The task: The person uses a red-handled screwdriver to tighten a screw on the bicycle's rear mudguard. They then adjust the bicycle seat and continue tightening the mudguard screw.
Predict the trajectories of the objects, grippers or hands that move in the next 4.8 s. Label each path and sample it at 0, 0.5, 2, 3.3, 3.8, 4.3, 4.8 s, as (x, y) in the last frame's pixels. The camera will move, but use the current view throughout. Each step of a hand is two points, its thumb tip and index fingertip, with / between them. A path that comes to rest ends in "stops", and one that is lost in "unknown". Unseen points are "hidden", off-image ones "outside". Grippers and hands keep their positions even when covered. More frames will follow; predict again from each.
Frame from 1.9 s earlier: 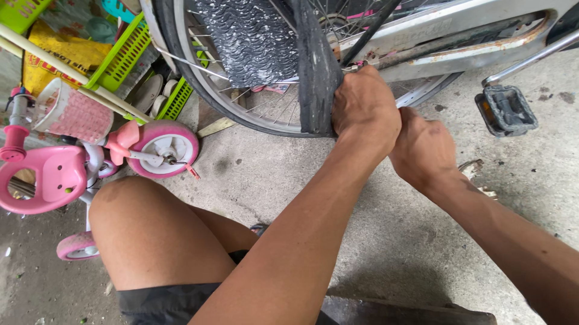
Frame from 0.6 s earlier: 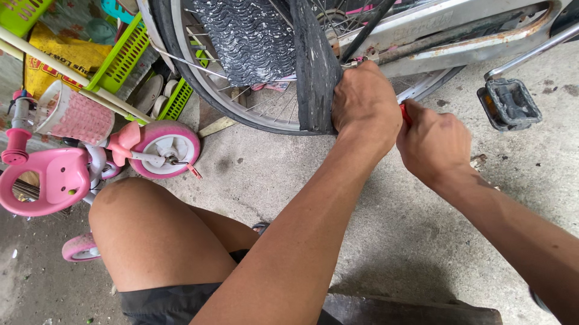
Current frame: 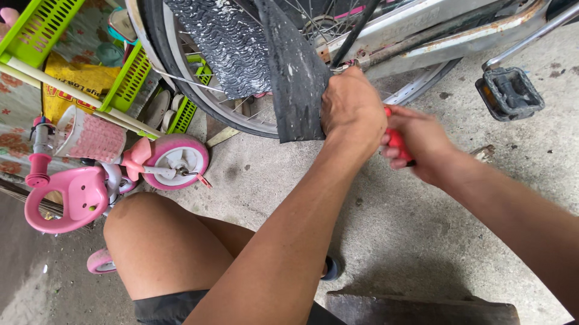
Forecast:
red-handled screwdriver: (394, 140) (395, 132) (397, 113) (393, 112) (400, 138) (397, 144) (396, 131)
left hand: (346, 72)/(360, 94) (346, 76)/(362, 101) (347, 67)/(366, 95) (347, 64)/(369, 91) (347, 70)/(377, 98) (349, 67)/(373, 96) (348, 67)/(371, 94)
right hand: (384, 118)/(374, 113) (392, 111)/(376, 121) (394, 121)/(402, 126) (394, 118)/(396, 138) (392, 117)/(379, 123) (394, 115)/(386, 140) (383, 131)/(384, 134)

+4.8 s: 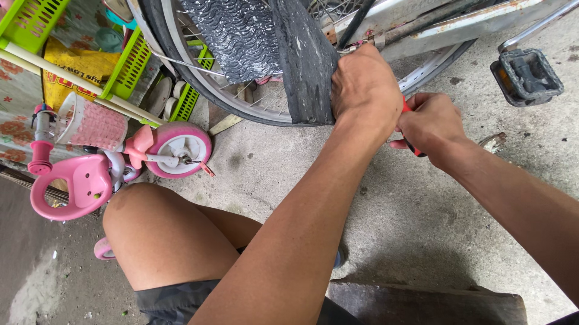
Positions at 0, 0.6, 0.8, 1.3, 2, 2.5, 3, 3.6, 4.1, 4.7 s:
red-handled screwdriver: (407, 117) (408, 131) (410, 103) (411, 101) (412, 118) (412, 130) (412, 94) (412, 95) (411, 93) (416, 104)
right hand: (393, 117)/(394, 121) (402, 106)/(395, 116) (399, 102)/(410, 120) (401, 103)/(411, 117) (401, 103)/(402, 111) (406, 96)/(401, 111) (405, 100)/(408, 119) (404, 102)/(417, 117) (414, 103)/(426, 116) (403, 109)/(413, 127)

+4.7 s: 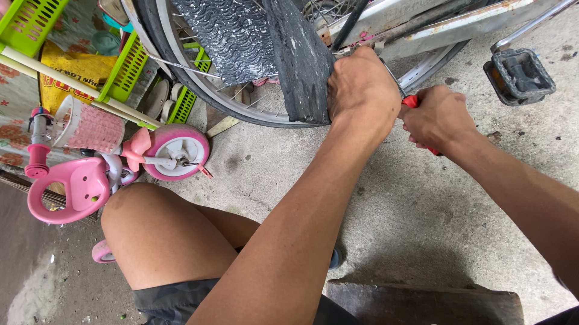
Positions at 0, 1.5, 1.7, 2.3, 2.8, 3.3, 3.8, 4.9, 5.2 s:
red-handled screwdriver: (412, 105) (412, 135) (412, 132) (412, 104) (416, 93) (411, 96) (413, 94) (416, 126) (412, 126)
paint-speckled black rubber flap: (299, 61) (298, 65) (294, 66) (291, 75) (296, 76) (298, 77) (296, 75) stops
left hand: (353, 49)/(378, 81) (359, 64)/(370, 89) (363, 71)/(365, 86) (373, 89)/(372, 88) (379, 84)/(372, 88) (380, 84)/(370, 88) (382, 80)/(373, 84) (381, 78)/(380, 84) (379, 78)/(382, 87)
right hand: (399, 109)/(409, 127) (391, 96)/(394, 123) (392, 98)/(392, 120) (395, 98)/(400, 119) (392, 74)/(405, 98) (386, 72)/(404, 103) (388, 73)/(403, 98) (394, 85)/(393, 112) (399, 92)/(384, 103)

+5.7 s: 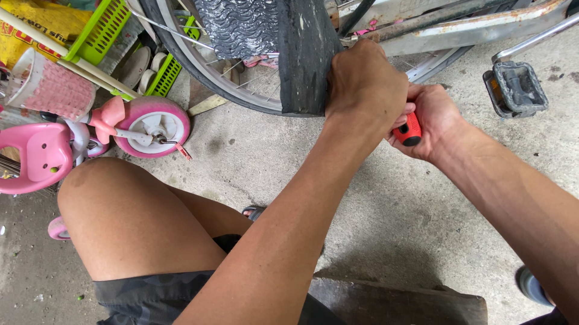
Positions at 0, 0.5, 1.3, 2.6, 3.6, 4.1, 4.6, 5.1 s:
red-handled screwdriver: (407, 126) (406, 127) (398, 116) (398, 133) (391, 141) (398, 117) (401, 118) (400, 109)
paint-speckled black rubber flap: (306, 56) (302, 57) (290, 65) (295, 64) (298, 62) stops
left hand: (390, 74)/(391, 81) (388, 76)/(383, 81) (364, 85)/(364, 89) (375, 81)/(371, 92) (373, 87)/(370, 89) (376, 88)/(373, 92) stops
right hand: (398, 93)/(398, 92) (395, 94)/(388, 93) (393, 79)/(387, 98) (388, 93)/(373, 105) (389, 105)/(384, 121) (374, 117)/(383, 130) (381, 105)/(390, 123) (386, 103)/(394, 127)

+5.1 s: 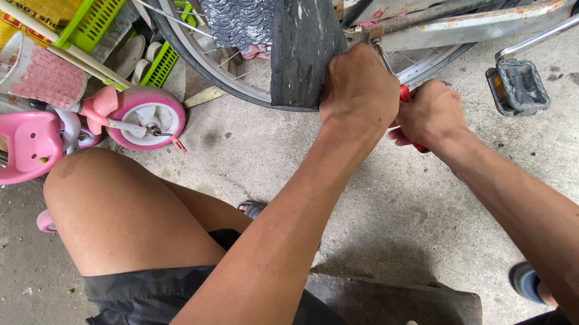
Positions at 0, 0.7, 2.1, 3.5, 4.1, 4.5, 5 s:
red-handled screwdriver: (405, 104) (407, 128) (437, 187) (369, 194) stops
yellow and black screwdriver: hidden hidden hidden (389, 114) (392, 163) stops
paint-speckled black rubber flap: (304, 51) (304, 52) (395, 35) (395, 35) (395, 35) (395, 35) (361, 42)
left hand: (385, 78)/(379, 80) (383, 78)/(379, 80) (437, 161)/(422, 153) (393, 138)/(394, 118) (407, 85)/(402, 106) (489, 47)/(449, 38) (393, 73)/(377, 89)
right hand: (390, 97)/(397, 122) (400, 100)/(401, 118) (425, 162)/(430, 169) (395, 69)/(408, 56) (385, 81)/(397, 76) (361, 78)/(373, 77) (379, 45)/(394, 49)

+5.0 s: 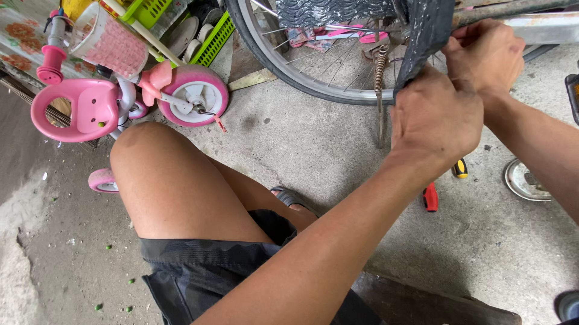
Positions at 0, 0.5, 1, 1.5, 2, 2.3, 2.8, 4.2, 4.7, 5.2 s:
paint-speckled black rubber flap: (425, 36) (435, 35) (433, 33) (440, 37) (453, 36) (446, 35) (440, 36) outside stops
rusty silver chain guard: (538, 27) (538, 27) (538, 27) (538, 27) (538, 27) (538, 27) (516, 29) hidden outside outside
left hand: (465, 71)/(440, 88) (474, 78)/(452, 95) (470, 87)/(457, 104) (483, 81)/(462, 93) (495, 86)/(473, 100) (478, 94)/(463, 107) (473, 93)/(455, 99) outside outside outside
right hand: (442, 41)/(458, 46) (455, 55)/(450, 56) (456, 68)/(455, 78) (469, 63)/(456, 73) (462, 36)/(444, 44) (463, 49)/(449, 59) (502, 24)/(440, 48) unknown

